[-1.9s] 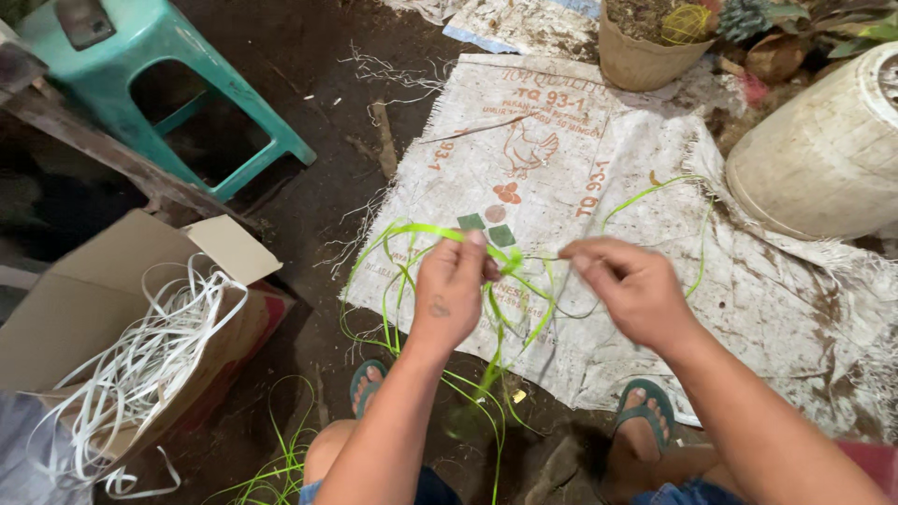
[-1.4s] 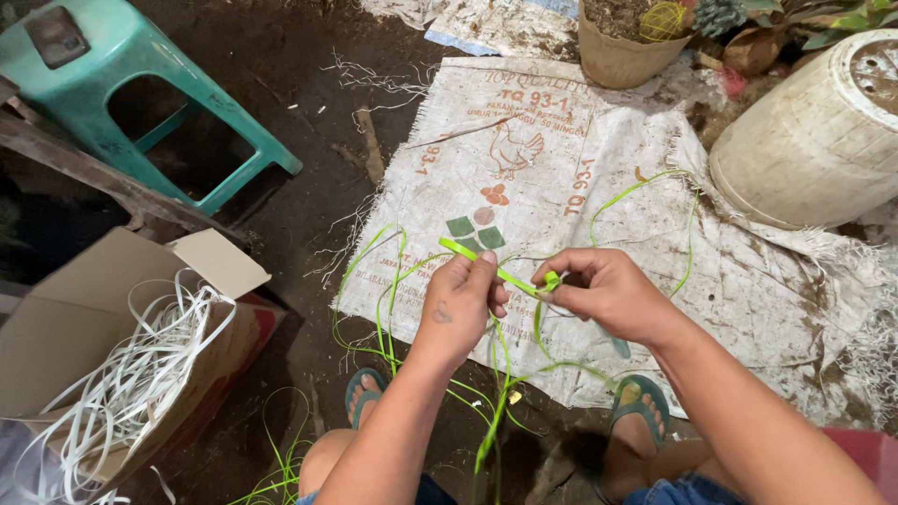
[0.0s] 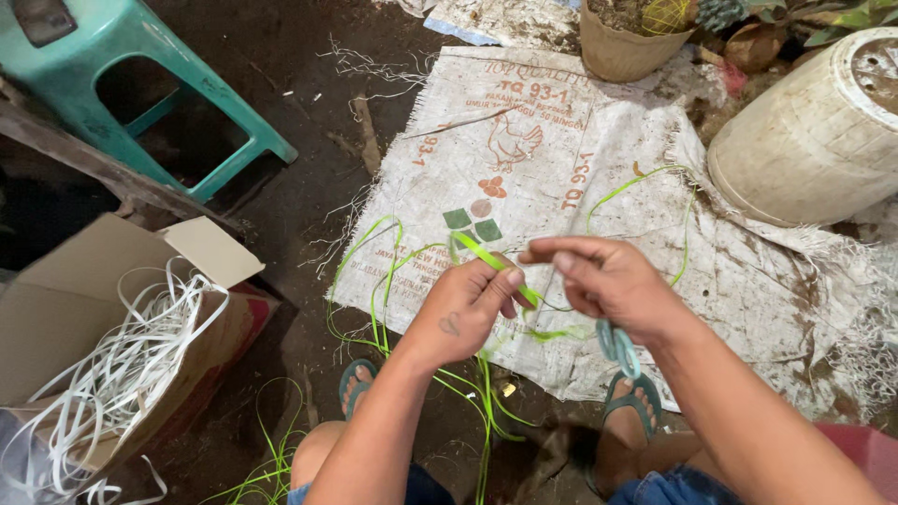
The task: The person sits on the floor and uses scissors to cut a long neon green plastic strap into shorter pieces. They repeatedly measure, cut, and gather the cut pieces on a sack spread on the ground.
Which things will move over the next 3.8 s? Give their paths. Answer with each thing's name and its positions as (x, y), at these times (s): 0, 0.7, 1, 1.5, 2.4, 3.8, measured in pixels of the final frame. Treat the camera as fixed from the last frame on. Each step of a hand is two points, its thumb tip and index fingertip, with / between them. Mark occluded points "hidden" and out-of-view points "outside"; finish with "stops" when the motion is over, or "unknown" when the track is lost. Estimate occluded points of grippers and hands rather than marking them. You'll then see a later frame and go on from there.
neon green plastic strap: (505, 272) (436, 256) (390, 261) (512, 261) (502, 262) (483, 210)
scissors with light blue handles: (613, 341) (648, 347) (688, 329) (595, 345) (591, 347) hidden
left hand: (519, 273)/(521, 294) (313, 200)/(335, 232) (164, 230)/(196, 251) (468, 238)/(490, 227) (503, 257)/(504, 259) (343, 213)/(346, 211)
right hand: (556, 261)/(532, 254) (547, 311)/(542, 313) (589, 293)/(585, 297) (541, 276)/(530, 287) (525, 275)/(511, 282) (623, 209)/(627, 206)

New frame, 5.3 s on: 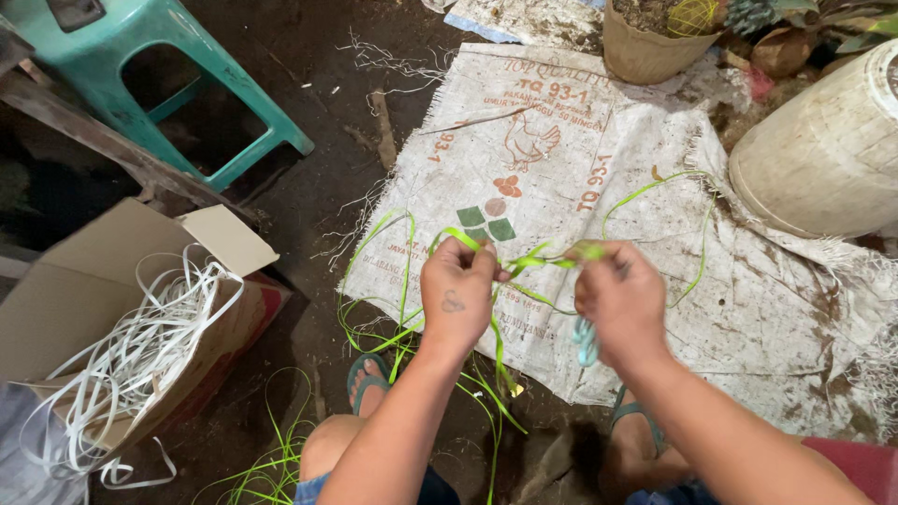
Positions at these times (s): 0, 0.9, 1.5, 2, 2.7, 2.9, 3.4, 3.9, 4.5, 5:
neon green plastic strap: (522, 261) (360, 217) (512, 280) (424, 262) (551, 272) (545, 273) (420, 258) (522, 265) (486, 241) (499, 276)
scissors with light blue handles: (585, 337) (595, 345) (602, 351) (604, 351) (606, 351) (604, 356) (626, 363) (600, 344) hidden hidden
left hand: (490, 246)/(491, 257) (343, 199)/(347, 206) (512, 267)/(516, 272) (253, 208)/(268, 206) (545, 270)/(546, 266) (544, 273)/(560, 271) (293, 210)/(314, 191) (526, 261)/(545, 251) (402, 210)/(421, 205) (462, 227)/(466, 217)
right hand: (588, 255)/(585, 256) (671, 258)/(674, 264) (532, 308)/(517, 314) (575, 327)/(560, 316) (558, 281)/(548, 292) (550, 283)/(544, 299) (532, 310)/(524, 317) (547, 279)/(532, 289) (614, 229)/(622, 227) (549, 321)/(519, 296)

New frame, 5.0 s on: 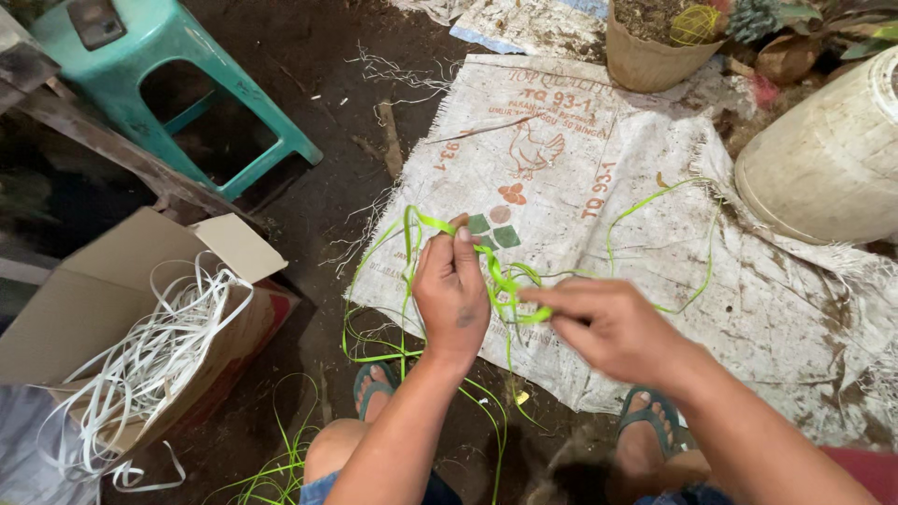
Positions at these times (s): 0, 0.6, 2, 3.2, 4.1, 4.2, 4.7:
neon green plastic strap: (500, 281) (507, 267) (420, 284) (449, 281) (520, 256) (524, 238) (506, 275)
scissors with light blue handles: hidden (614, 336) (710, 356) hidden (613, 348) (606, 347) (614, 362)
left hand: (462, 233)/(467, 223) (481, 244)/(489, 242) (353, 206)/(380, 205) (348, 220)/(376, 215) (466, 244)/(481, 239) (506, 263)/(521, 267) (487, 243)/(495, 250)
right hand: (549, 324)/(520, 300) (593, 243)/(583, 234) (608, 279)/(596, 252) (551, 348)/(553, 346) (553, 280)/(549, 290) (556, 270)/(554, 281) (534, 306)/(535, 314)

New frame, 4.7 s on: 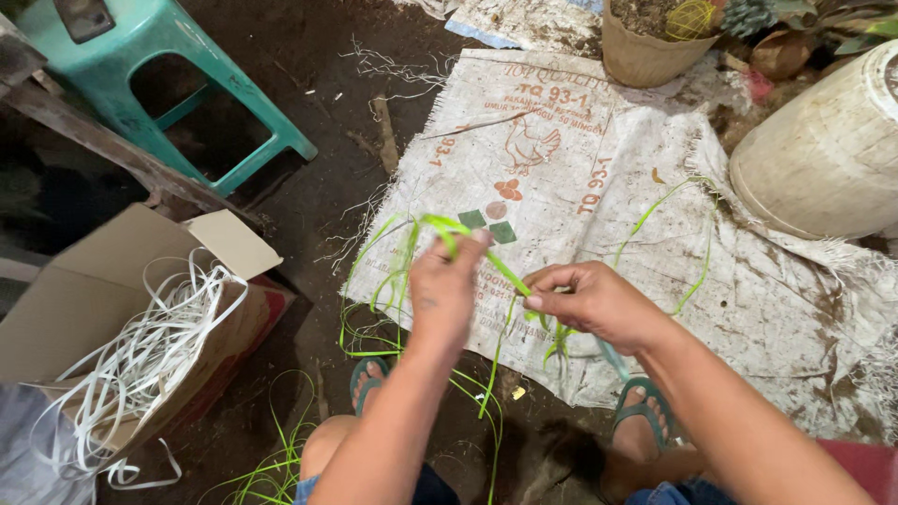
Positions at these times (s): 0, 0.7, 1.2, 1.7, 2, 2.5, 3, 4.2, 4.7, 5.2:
neon green plastic strap: (502, 269) (433, 286) (489, 273) (529, 294) (491, 265) (511, 259) (524, 291) (508, 268) (457, 241) (388, 237)
scissors with light blue handles: (610, 355) (655, 347) (635, 333) (591, 354) (618, 361) (614, 347) (612, 347) (624, 348) (636, 291) (824, 281)
left hand: (483, 237)/(491, 244) (317, 217)/(313, 205) (387, 219)/(388, 204) (529, 267)/(537, 275) (430, 222)/(438, 226) (448, 228)/(463, 230) (525, 263)/(528, 285) (506, 254)/(510, 275) (440, 228)/(458, 241) (369, 213)/(383, 227)
right hand: (531, 301)/(532, 308) (563, 291)/(566, 296) (573, 268)/(574, 277) (541, 274)/(538, 284) (534, 296)/(536, 310) (541, 290)/(534, 293) (543, 276)/(538, 286) (534, 287)/(520, 263) (649, 212)/(642, 194) (855, 230)/(862, 218)

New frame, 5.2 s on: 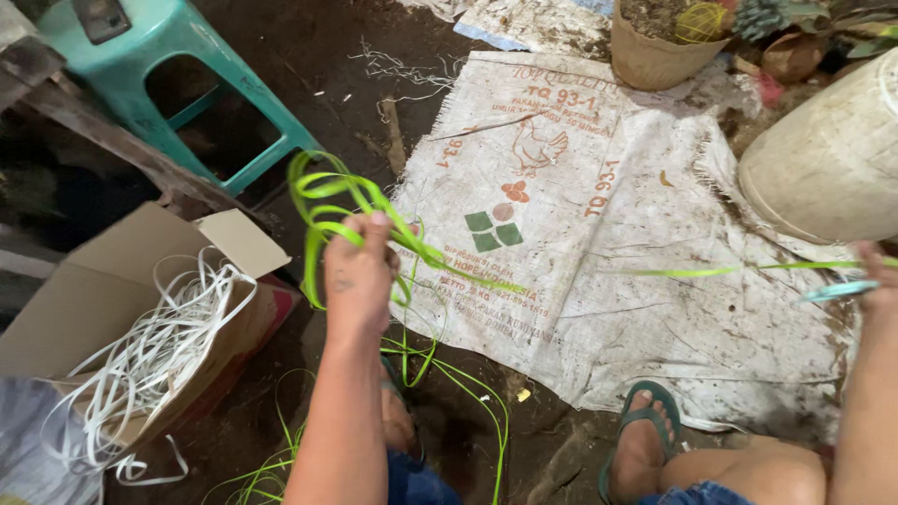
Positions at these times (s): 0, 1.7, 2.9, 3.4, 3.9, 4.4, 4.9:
neon green plastic strap: (400, 238) (488, 249) (482, 257) (490, 284) (512, 278) (495, 281) (478, 282)
scissors with light blue handles: (842, 290) (623, 349) (652, 307) (686, 351) (713, 319) (685, 294) (776, 321)
left hand: (381, 214)/(395, 228) (480, 240)/(481, 254) (421, 229)/(426, 241) (481, 242)/(482, 253) (512, 258)/(509, 264) (463, 240)/(464, 255) (456, 235)/(458, 247)
right hand: (874, 238)/(882, 227) (584, 268)/(569, 250) (658, 217)/(649, 223) (584, 320)/(559, 273) (654, 229)/(629, 215) (716, 198)/(702, 204) (710, 245)/(716, 206)

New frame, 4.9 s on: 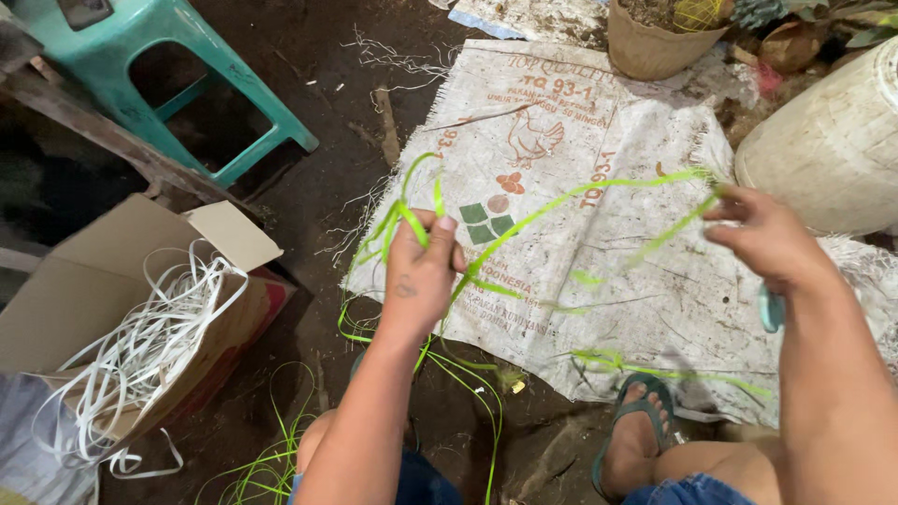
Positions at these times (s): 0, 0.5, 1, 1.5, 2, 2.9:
neon green plastic strap: (470, 269) (483, 300) (479, 252) (511, 261) (550, 273) (513, 274)
scissors with light blue handles: (770, 307) (636, 353) (786, 323) (659, 331) (679, 294) hidden
left hand: (446, 220)/(449, 233) (463, 228)/(463, 240) (344, 200)/(356, 208) (535, 252)/(539, 243) (561, 293)/(558, 304) (552, 296)/(545, 302)
right hand: (706, 230)/(713, 191) (542, 288)/(531, 278) (808, 245)/(808, 244) (601, 245)/(593, 230) (690, 175)/(676, 169) (558, 298)/(545, 282)

